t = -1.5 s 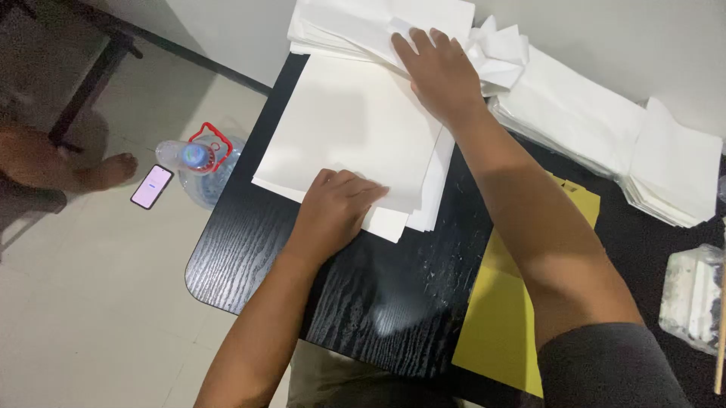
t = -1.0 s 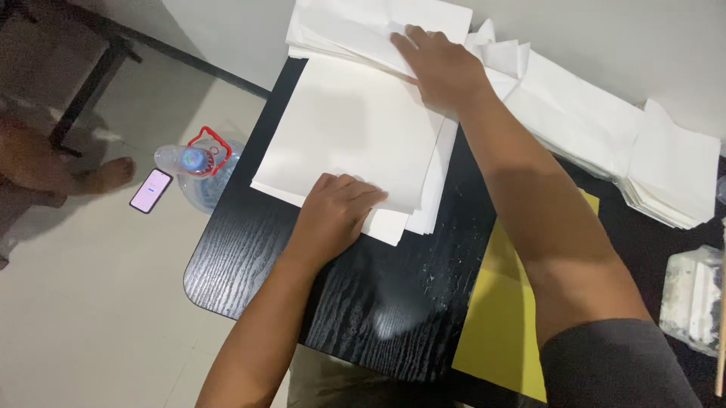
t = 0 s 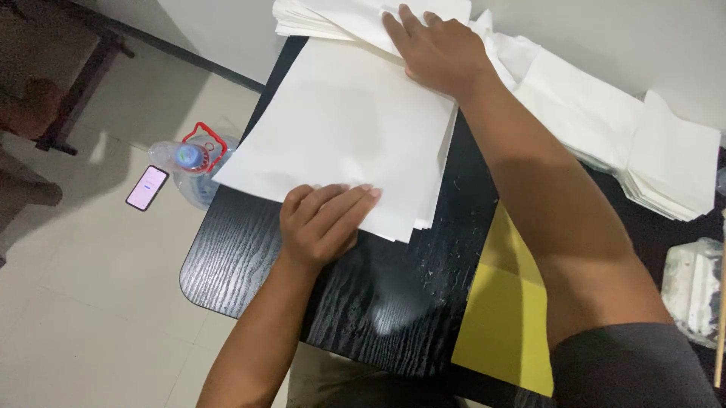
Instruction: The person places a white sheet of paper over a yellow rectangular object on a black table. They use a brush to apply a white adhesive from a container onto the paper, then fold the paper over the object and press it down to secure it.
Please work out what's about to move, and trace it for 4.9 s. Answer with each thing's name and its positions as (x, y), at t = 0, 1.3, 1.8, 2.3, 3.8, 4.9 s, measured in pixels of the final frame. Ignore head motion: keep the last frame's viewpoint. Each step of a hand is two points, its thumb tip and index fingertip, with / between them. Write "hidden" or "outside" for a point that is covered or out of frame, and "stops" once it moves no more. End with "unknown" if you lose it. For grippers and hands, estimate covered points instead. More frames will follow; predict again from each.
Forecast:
white paper sheet: (340, 136) (535, 290) (614, 292) (568, 231) (558, 225) (546, 234)
yellow cardboard template: (513, 289) (513, 289) (513, 289) (513, 289) (354, 197) (527, 290)
left hand: (357, 208)/(376, 196) (379, 283)/(349, 292) (536, 186)/(522, 185) (505, 148)/(500, 157) (382, 97)/(392, 52) (579, 200)/(568, 200)
right hand: (421, 55)/(393, 16) (699, 318)/(679, 293) outside (597, 246)/(632, 220) (606, 254)/(624, 229) (599, 250)/(615, 226)

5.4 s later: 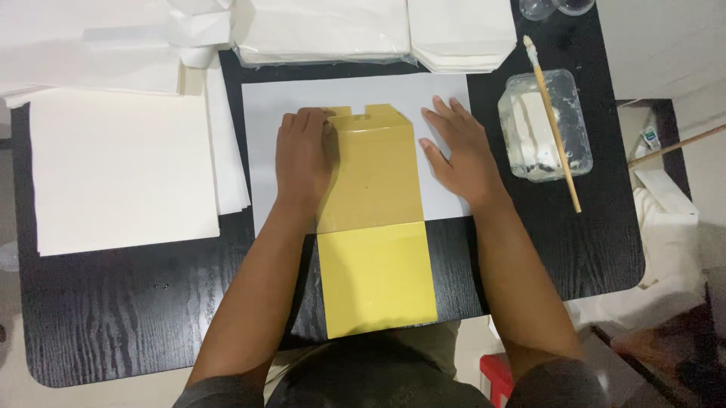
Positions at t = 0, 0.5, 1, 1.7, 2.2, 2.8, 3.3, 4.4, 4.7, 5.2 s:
white paper sheet: (361, 153) (361, 153) (361, 153) (361, 153) (361, 153) (361, 153) (354, 154) (339, 159) stops
yellow cardboard template: (372, 221) (377, 222) (377, 222) (377, 222) (378, 221) (386, 235) stops
left hand: (330, 129)/(330, 126) (334, 126)/(334, 129) (334, 126)/(336, 129) (334, 132)/(337, 128) (387, 170)/(381, 135) (386, 169)/(381, 127) (385, 169)/(380, 127) (385, 169)/(380, 128) (368, 146)/(365, 107) (386, 176)/(377, 134)
right hand: (422, 141)/(422, 112) (422, 141)/(422, 113) (422, 141)/(422, 112) (423, 141)/(422, 112) (422, 139)/(426, 106) (428, 140)/(446, 104) (432, 178)/(465, 144) (416, 173)/(421, 142) (378, 189)/(375, 172) (392, 250)/(409, 222)

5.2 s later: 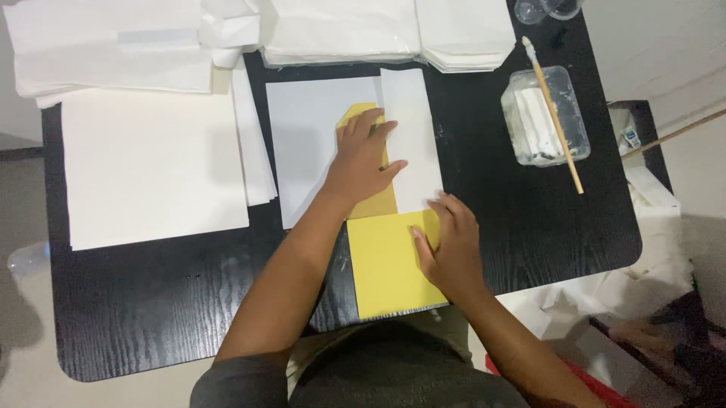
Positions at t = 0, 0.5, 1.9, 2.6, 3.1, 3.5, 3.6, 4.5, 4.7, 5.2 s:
white paper sheet: (361, 147) (382, 159) stops
left hand: (405, 165)/(395, 126) (422, 177)/(427, 147) (445, 211)/(451, 173) (450, 145)/(438, 102) (435, 224)/(432, 182) (436, 224)/(431, 183) (435, 224)/(431, 183) (379, 170)/(371, 151) (346, 158)/(309, 120) (345, 155)/(327, 125)
right hand: (414, 233)/(429, 205) (439, 244)/(455, 214) (442, 242)/(460, 212) (444, 241)/(460, 213) (446, 220)/(457, 187) (427, 134)/(438, 106) (422, 127)/(435, 99) (402, 154)/(409, 116) stops

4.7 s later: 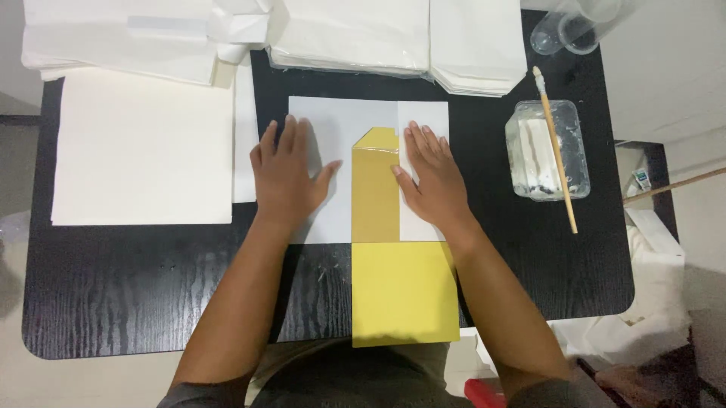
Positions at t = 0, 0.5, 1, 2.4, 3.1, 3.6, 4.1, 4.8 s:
white paper sheet: (372, 170) (372, 170) (373, 171) (402, 167) stops
left hand: (336, 165)/(303, 123) (336, 162)/(322, 130) (334, 163)/(335, 134) (410, 162)/(401, 188) (408, 206)/(411, 171) (406, 197)/(404, 153) (405, 199)/(402, 156) (409, 199)/(394, 163)
right hand: (394, 168)/(405, 130) (394, 170)/(406, 130) (393, 169)/(405, 130) (406, 167)/(406, 131) (413, 159)/(415, 125) (404, 163)/(414, 126) (394, 166)/(400, 133) (334, 121)/(352, 93)

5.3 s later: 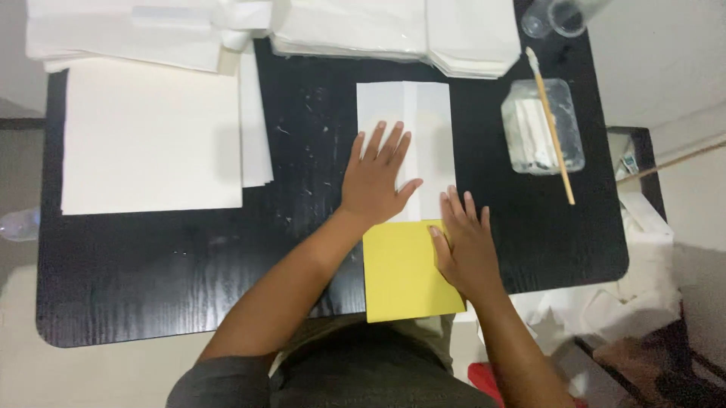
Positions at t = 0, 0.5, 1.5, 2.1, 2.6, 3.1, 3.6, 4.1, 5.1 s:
white paper sheet: (406, 153) (418, 155) (423, 152) (423, 150) (423, 151) (424, 150) (426, 148) (404, 152) (399, 150)
left hand: (421, 183)/(409, 134) (435, 184)/(421, 136) (399, 123)/(385, 88) (417, 223)/(389, 201) (410, 198)/(390, 145) (427, 227)/(449, 174) (404, 220)/(420, 195) (357, 222)/(361, 198) (434, 197)/(434, 166)
right hand: (432, 230)/(441, 196) (433, 240)/(433, 207) (429, 233)/(431, 199) (428, 232)/(432, 197) (426, 232)/(437, 192) (427, 232)/(432, 202) (428, 230)/(425, 201) (429, 231)/(425, 201) (592, 146)/(573, 110)

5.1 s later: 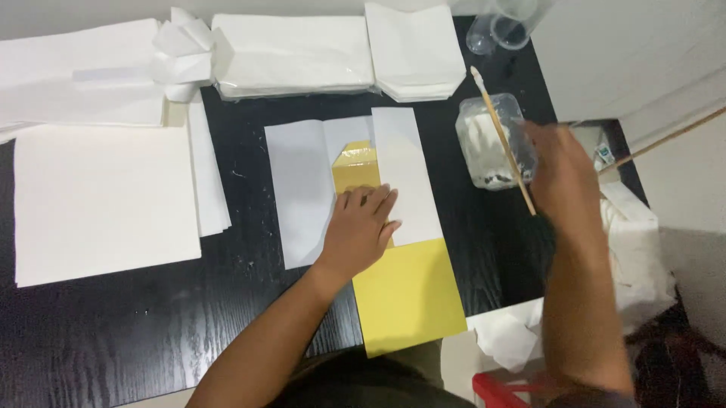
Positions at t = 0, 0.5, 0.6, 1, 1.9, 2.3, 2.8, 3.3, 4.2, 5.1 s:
wooden glue brush: (504, 141) (528, 141) (569, 149) (616, 181) (603, 164) (613, 174) (597, 169) (581, 152) (447, 152) (360, 180)
left hand: (398, 225)/(394, 195) (398, 227)/(394, 195) (402, 232)/(394, 195) (406, 237)/(395, 193) (405, 233)/(389, 191) (402, 233)/(385, 189) (403, 234)/(385, 190) (403, 234)/(386, 190) (401, 234)/(387, 201) (321, 222)/(320, 223)
right hand: (542, 162)/(518, 130) (505, 132)/(516, 146) (552, 138)/(539, 137) (575, 155)/(585, 155) (550, 150)/(554, 151) (553, 155)/(556, 160) (544, 152)/(546, 161) (531, 137)/(527, 145) (396, 174)/(414, 163) (316, 215)/(320, 208)

